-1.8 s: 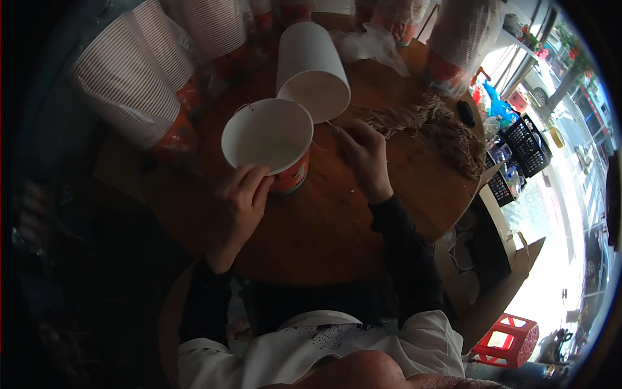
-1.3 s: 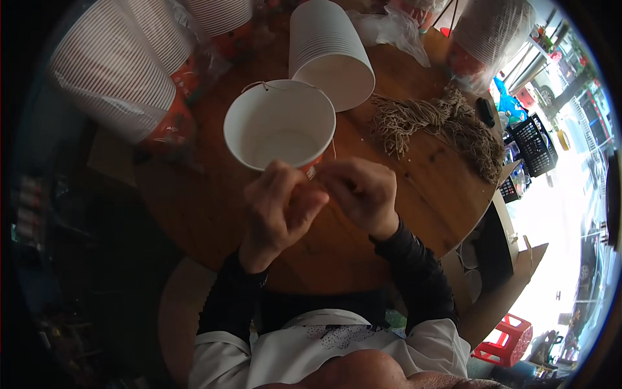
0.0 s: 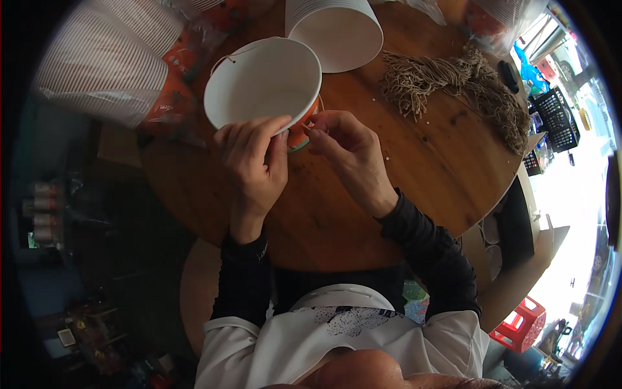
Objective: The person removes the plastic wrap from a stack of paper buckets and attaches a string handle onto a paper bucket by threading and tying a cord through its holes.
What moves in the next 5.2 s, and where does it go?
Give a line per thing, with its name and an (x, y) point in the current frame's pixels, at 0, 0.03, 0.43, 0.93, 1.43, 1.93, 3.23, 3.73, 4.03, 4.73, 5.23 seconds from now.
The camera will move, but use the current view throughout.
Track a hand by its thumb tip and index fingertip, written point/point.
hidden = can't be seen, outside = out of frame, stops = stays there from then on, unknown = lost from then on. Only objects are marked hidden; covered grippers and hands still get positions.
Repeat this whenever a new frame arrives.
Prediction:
orange printed paper bucket: (264, 89) (264, 90) (265, 92) (272, 92) (275, 92) (278, 95) (281, 97) (272, 94) (272, 94) (287, 88) (270, 92)
tan twine cord: (321, 105) (321, 105) (323, 108) (327, 111) (329, 115) (325, 120) (323, 131) (312, 134) (312, 135) (312, 151) (327, 127)
left hand: (283, 129)/(289, 117) (284, 130)/(289, 117) (289, 135)/(295, 122) (294, 138)/(302, 124) (295, 138)/(305, 124) (293, 146)/(291, 139) (307, 143)/(303, 122) (292, 139)/(300, 122) (295, 139)/(303, 122) (304, 134)/(308, 129) (308, 135)/(311, 133)
right hand: (314, 137)/(314, 131) (314, 136)/(314, 131) (314, 137)/(314, 132) (313, 138)/(315, 135) (314, 138)/(315, 136) (331, 129)/(320, 131) (326, 138)/(326, 141) (320, 134)/(315, 139) (321, 132)/(314, 136) (318, 132)/(316, 138) (316, 139)/(316, 136)

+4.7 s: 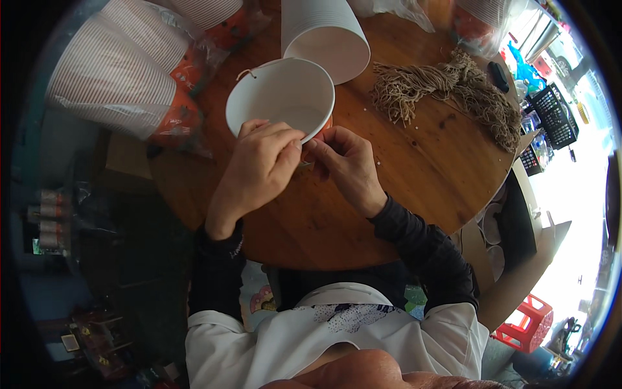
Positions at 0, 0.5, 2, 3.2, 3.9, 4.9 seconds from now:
orange printed paper bucket: (281, 103) (267, 106) (270, 132) (281, 134) (295, 135) (319, 141)
tan twine cord: (306, 158) (319, 135) (295, 147) (289, 135) (288, 127) (322, 130)
left hand: (298, 142)/(301, 138) (301, 144)/(305, 142) (289, 142)/(292, 145) (292, 152)/(293, 150) (286, 149)/(299, 145) (296, 162)/(299, 154)
right hand: (311, 141)/(310, 146) (310, 147)/(310, 145) (303, 128)/(287, 113) (334, 130)/(333, 121) (307, 155)/(297, 143) (323, 167)/(324, 158)

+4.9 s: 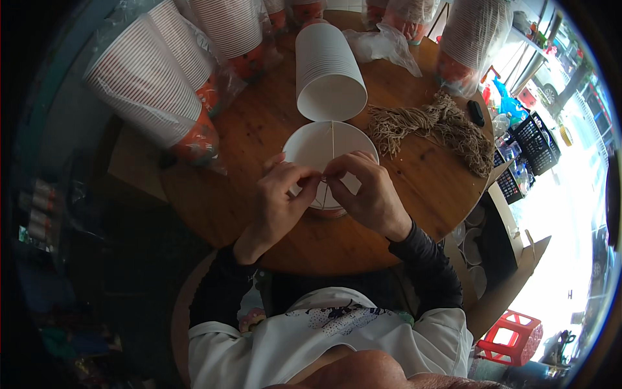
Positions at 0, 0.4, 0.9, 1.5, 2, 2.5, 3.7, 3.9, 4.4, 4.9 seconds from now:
orange printed paper bucket: (329, 163) (330, 161) (334, 165) (337, 165) (340, 165) (367, 178) (365, 161) (352, 156) (250, 103) (243, 90)
tan twine cord: (332, 156) (324, 157) (331, 160) (336, 163) (335, 167) (375, 161) (387, 202) (358, 206) hidden hidden
left hand: (310, 179)/(313, 172) (310, 173)/(318, 175) (325, 181)/(326, 176) (321, 195)/(322, 190) (333, 184)/(329, 173) (336, 188)/(335, 179) (335, 200)/(341, 197) (316, 196)/(323, 192) (231, 131)/(233, 130) (242, 119)/(242, 125)
right hand: (331, 182)/(333, 176) (326, 187)/(324, 174) (334, 176)/(335, 168) (344, 163)/(346, 157) (341, 161)/(342, 155) (356, 193)/(350, 176) (390, 213)/(388, 197) (375, 231)/(365, 214) (351, 175)/(343, 164) (350, 181)/(346, 170)

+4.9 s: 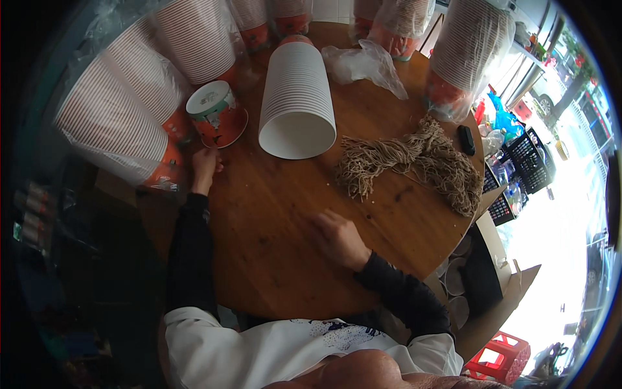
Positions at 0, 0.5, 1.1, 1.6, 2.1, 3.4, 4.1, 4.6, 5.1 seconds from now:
orange printed paper bucket: (297, 131) (298, 133) (297, 146) (272, 178) (275, 178) (244, 195) (252, 192) (262, 189) (266, 171)
tan twine cord: hidden hidden hidden hidden (360, 181) (289, 216) (287, 216) (291, 219) (291, 196)
left hand: (216, 146)/(218, 152) (268, 141)/(260, 139) (267, 150)/(264, 138) (247, 186)/(247, 172) (240, 184)/(241, 163) (265, 218)/(273, 233) (272, 215)/(277, 225) (285, 218)/(283, 215) (283, 202)/(281, 191)
right hand: (317, 227)/(312, 215) (333, 135)/(341, 134) (330, 162)/(338, 133) (373, 170)/(371, 168) (367, 182)/(363, 177) (299, 216)/(301, 212) (296, 217)/(299, 211) (302, 216)/(304, 211) (300, 198)/(298, 195)

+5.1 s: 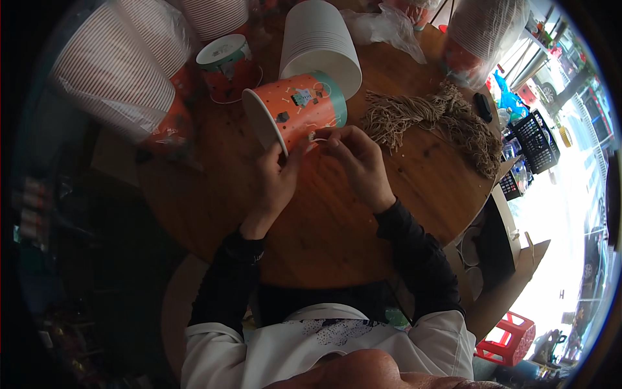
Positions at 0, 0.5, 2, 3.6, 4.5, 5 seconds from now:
orange printed paper bucket: (294, 111) (303, 118) (323, 129) (308, 122) (310, 122) (313, 119)
tan twine cord: (322, 140) (322, 138) (344, 125) (358, 131) (358, 131) (351, 133)
left hand: (307, 152)/(304, 140) (310, 155)/(313, 145) (328, 187)/(325, 160) (311, 159)/(306, 137) (288, 153)/(302, 143) (303, 150)/(307, 154)
right hand: (332, 141)/(328, 140) (332, 141)/(331, 140) (357, 130)/(359, 125) (315, 163)/(320, 153) (317, 168)/(316, 154) (317, 168)/(313, 156)

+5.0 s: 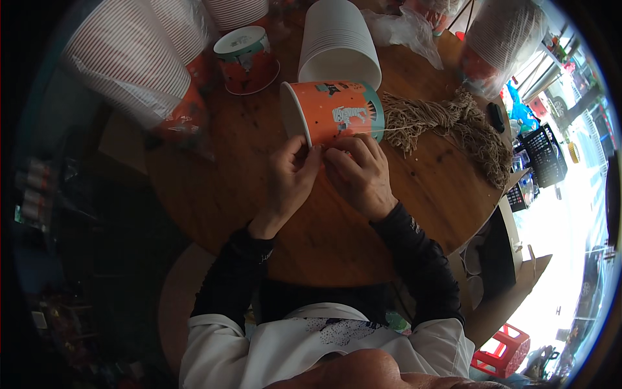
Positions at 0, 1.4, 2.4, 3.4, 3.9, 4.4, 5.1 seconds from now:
orange printed paper bucket: (331, 116) (336, 121) (330, 106) (321, 107) (320, 108) (309, 111) (321, 108)
tan twine cord: (369, 132) (328, 162) (340, 130) (333, 141) (331, 145) (333, 144) (351, 155)
left hand: (320, 146)/(323, 150) (318, 159)/(312, 165) (332, 156)/(330, 149) (324, 147)/(322, 132) (325, 150)/(325, 135) (325, 147)/(327, 143) (341, 172)/(343, 169)
right hand: (332, 166)/(330, 153) (332, 165)/(335, 158) (349, 134)/(349, 131) (337, 147)/(341, 140) (334, 146)/(339, 140) (339, 149)/(339, 143) (343, 143)/(342, 144)

